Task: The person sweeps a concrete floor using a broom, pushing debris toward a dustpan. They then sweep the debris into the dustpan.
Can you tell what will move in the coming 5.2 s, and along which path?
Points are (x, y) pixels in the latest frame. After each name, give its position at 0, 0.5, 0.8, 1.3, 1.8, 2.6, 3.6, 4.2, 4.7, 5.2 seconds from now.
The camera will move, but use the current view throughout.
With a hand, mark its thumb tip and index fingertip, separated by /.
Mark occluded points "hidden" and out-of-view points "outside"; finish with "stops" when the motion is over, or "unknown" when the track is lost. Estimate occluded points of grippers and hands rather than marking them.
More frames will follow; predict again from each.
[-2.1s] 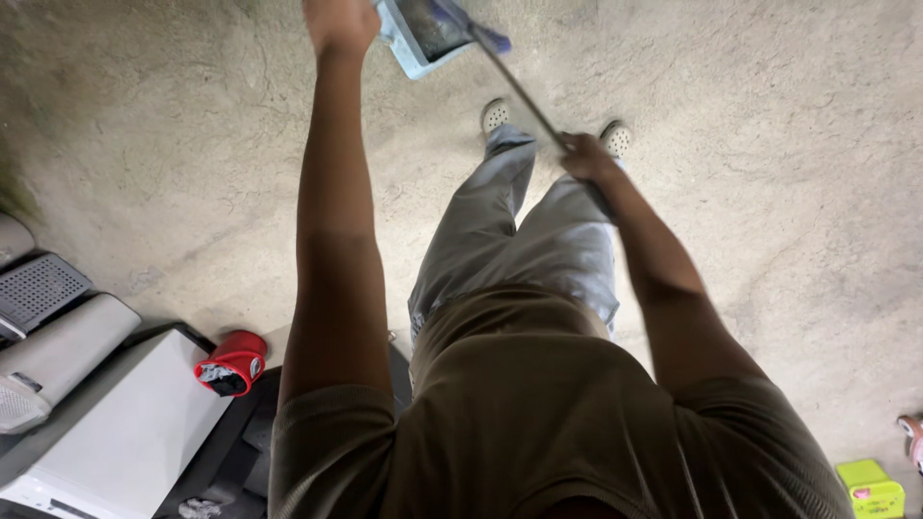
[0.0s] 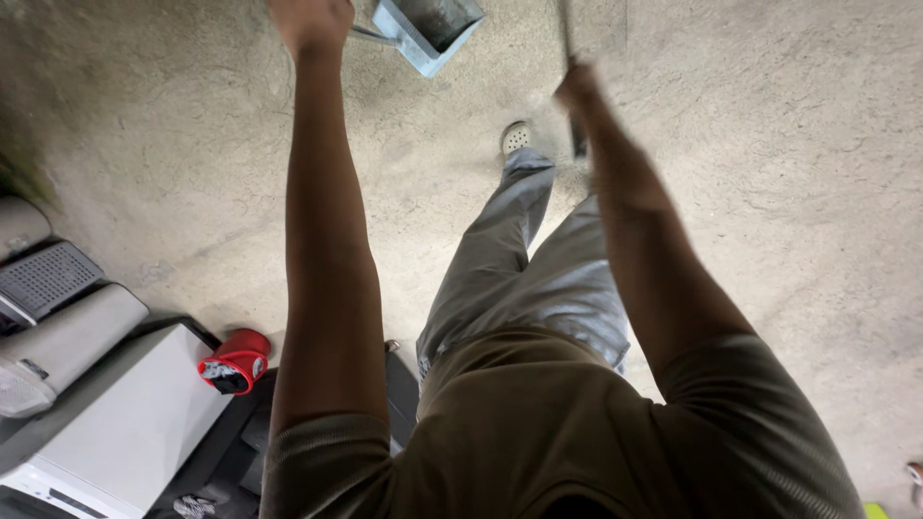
light blue long-handled dustpan: (428, 29) (435, 27) (489, 22) (499, 29) (525, 0) outside outside outside outside outside
broom with purple head: (567, 32) (628, 80) (753, 186) (534, 111) (864, 145) outside outside outside outside outside
left hand: outside/(320, 8) (354, 27)/(338, 23) (373, 76)/(371, 68) (414, 49)/(413, 46) outside outside outside outside outside outside
right hand: (564, 96)/(569, 57) (647, 209)/(660, 184) (680, 227)/(683, 239) (578, 203)/(577, 180) (791, 205)/(786, 206) (825, 63)/(820, 36) outside outside outside outside

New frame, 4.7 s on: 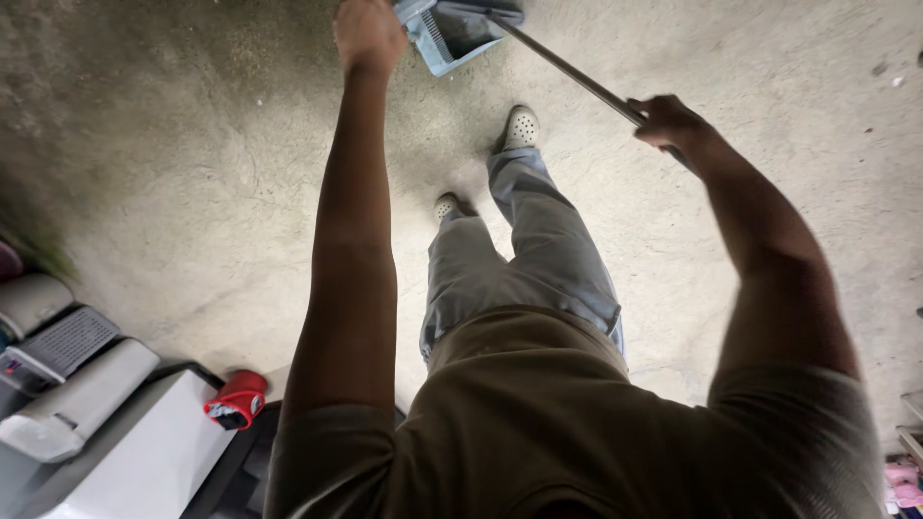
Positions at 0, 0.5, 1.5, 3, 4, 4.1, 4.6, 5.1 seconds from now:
light blue long-handled dustpan: (453, 36) (455, 24) (443, 31) (321, 129) (246, 197) (249, 198) (245, 211) (217, 232)
broom with purple head: (552, 59) (557, 44) (607, 53) (402, 151) (358, 187) (388, 155) (342, 183) (405, 87)
left hand: (385, 14)/(383, 25) (396, 8)/(388, 19) (361, 59)/(356, 67) (272, 124)/(269, 132) (204, 237)/(208, 237) (202, 235)/(206, 236) (205, 231)/(211, 243) (198, 323)/(203, 325)
right hand: (641, 132)/(632, 97) (572, 134)/(564, 102) (640, 156)/(645, 130) (463, 208)/(458, 184) (423, 222)/(416, 202) (439, 211)/(439, 187) (397, 217)/(399, 205) (434, 138)/(436, 141)

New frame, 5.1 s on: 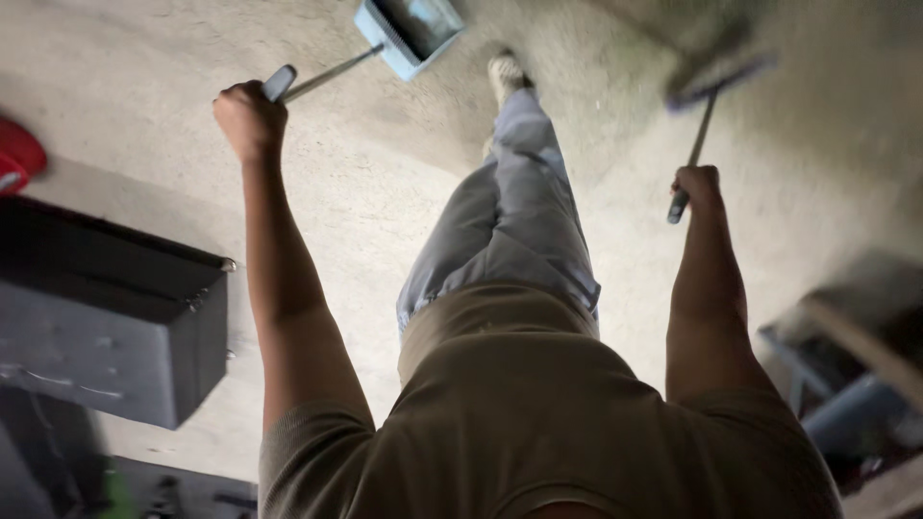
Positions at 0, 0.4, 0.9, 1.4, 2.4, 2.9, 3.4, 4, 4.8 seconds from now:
light blue long-handled dustpan: (410, 30) (342, 6) outside outside hidden hidden outside outside outside
broom with purple head: (705, 123) (511, 26) outside outside outside outside (253, 15) outside outside
left hand: (262, 90)/(267, 100) (228, 21)/(235, 29) outside outside unknown
right hand: (673, 172)/(672, 176) (530, 91)/(528, 86) outside (501, 34)/(487, 12) outside outside (332, 48)/(331, 37) outside outside

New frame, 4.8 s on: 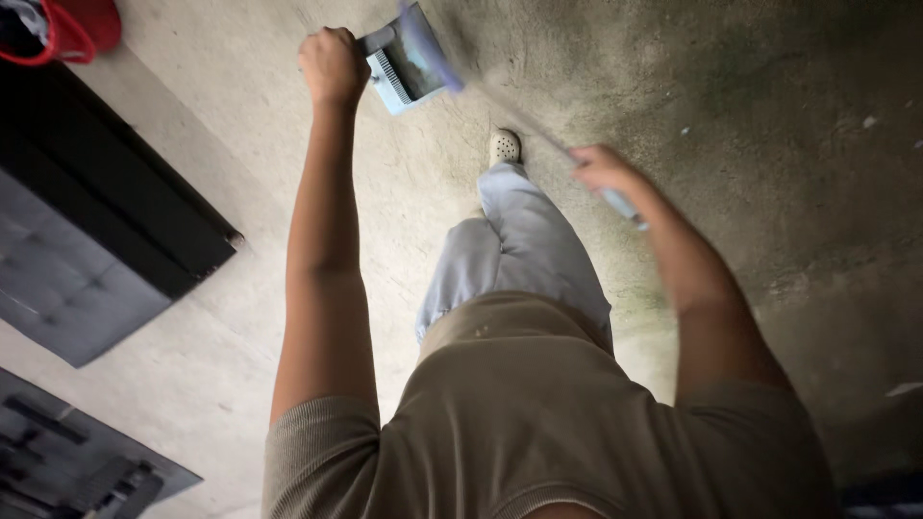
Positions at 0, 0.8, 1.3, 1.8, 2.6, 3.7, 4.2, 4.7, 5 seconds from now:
light blue long-handled dustpan: (405, 68) (396, 55) (316, 56) (215, 78) (201, 84) (193, 77) outside outside outside
broom with purple head: (512, 111) (527, 93) (657, 51) (414, 32) (365, 54) (327, 67) (554, 72) (493, 52) outside
left hand: (346, 47)/(347, 52) (333, 63)/(337, 66) (164, 183)/(163, 186) (113, 169)/(111, 171) (117, 122)/(118, 125) (132, 116)/(128, 121) (12, 32)/(14, 33) outside outside
right hand: (577, 176)/(571, 153) (584, 164)/(578, 139) (618, 93)/(627, 90) (432, 98)/(432, 85) (397, 138)/(402, 128) (417, 138)/(405, 108) (509, 137)/(515, 135) (482, 63)/(480, 70) outside

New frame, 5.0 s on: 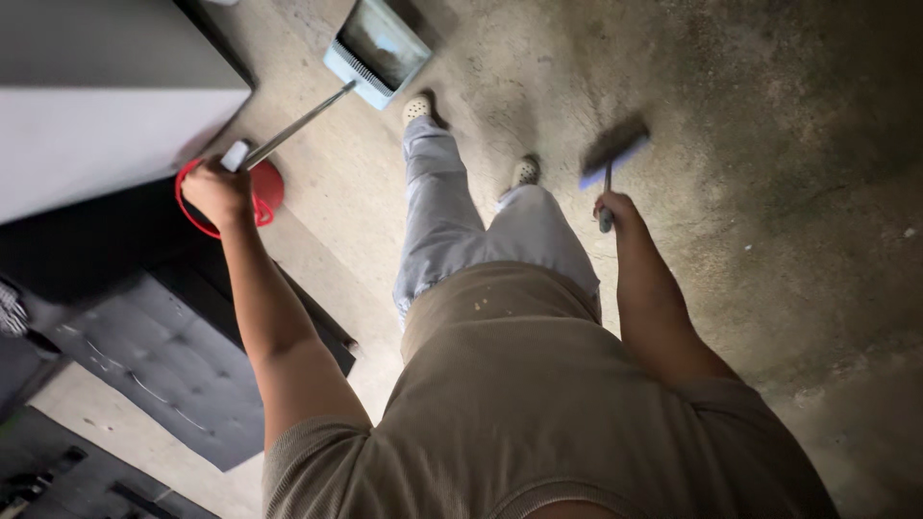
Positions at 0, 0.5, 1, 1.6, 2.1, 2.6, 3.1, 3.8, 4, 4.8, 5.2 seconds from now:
light blue long-handled dustpan: (376, 52) outside outside outside outside outside outside outside outside outside outside
broom with purple head: (609, 173) (432, 40) outside outside outside outside outside outside outside outside outside
left hand: (231, 154)/(225, 162) (89, 54)/(89, 56) outside outside outside outside outside outside outside outside (86, 29)/(85, 31)
right hand: (593, 188)/(590, 200) (431, 117)/(442, 107) outside (427, 32)/outside (370, 62)/(363, 39) (351, 44)/(358, 26) (365, 34)/(369, 9) (345, 43)/(349, 33) (370, 30)/(376, 20) (358, 49)/(358, 17) (409, 51)/(415, 37)

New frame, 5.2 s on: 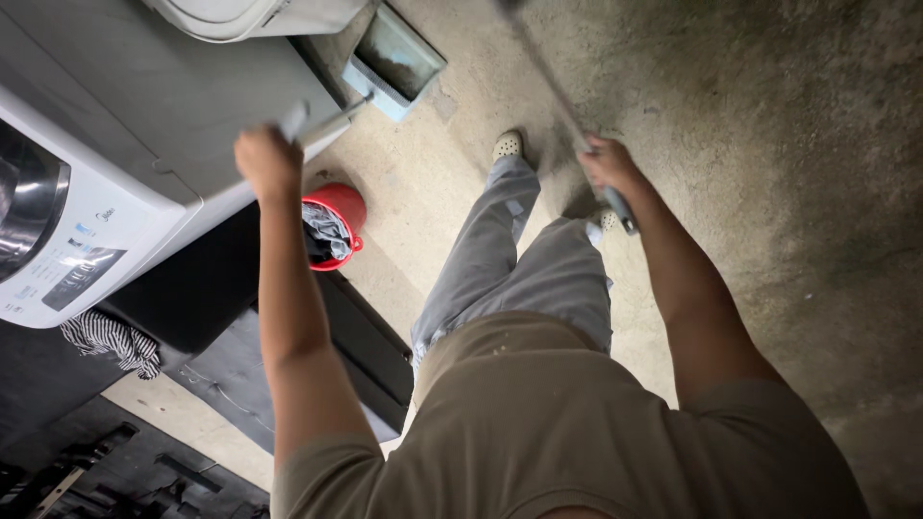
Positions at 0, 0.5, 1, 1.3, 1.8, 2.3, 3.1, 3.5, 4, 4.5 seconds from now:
light blue long-handled dustpan: (394, 63) (396, 112) (397, 145) (391, 153) (371, 155) (368, 169) (370, 174) (377, 173) (385, 175) (389, 172)
broom with purple head: (545, 72) (477, 111) (462, 54) (457, 114) (435, 108) (413, 66) (436, 130) (474, 50) (471, 147) (446, 158)
left hand: (285, 142)/(282, 142) (291, 195)/(293, 197) (310, 240)/(313, 247) (333, 226)/(324, 244) (355, 206)/(357, 228) (346, 254)/(349, 277) (353, 229)/(357, 253) stops
right hand: (578, 158)/(581, 139) (520, 200)/(519, 181) (504, 121)/(504, 98) (540, 144)/(520, 119) (519, 137)/(501, 116) (470, 109)/(462, 91) (521, 177)/(513, 157) (523, 118)/(512, 83) (561, 168)/(535, 140) (514, 199)/(505, 185)

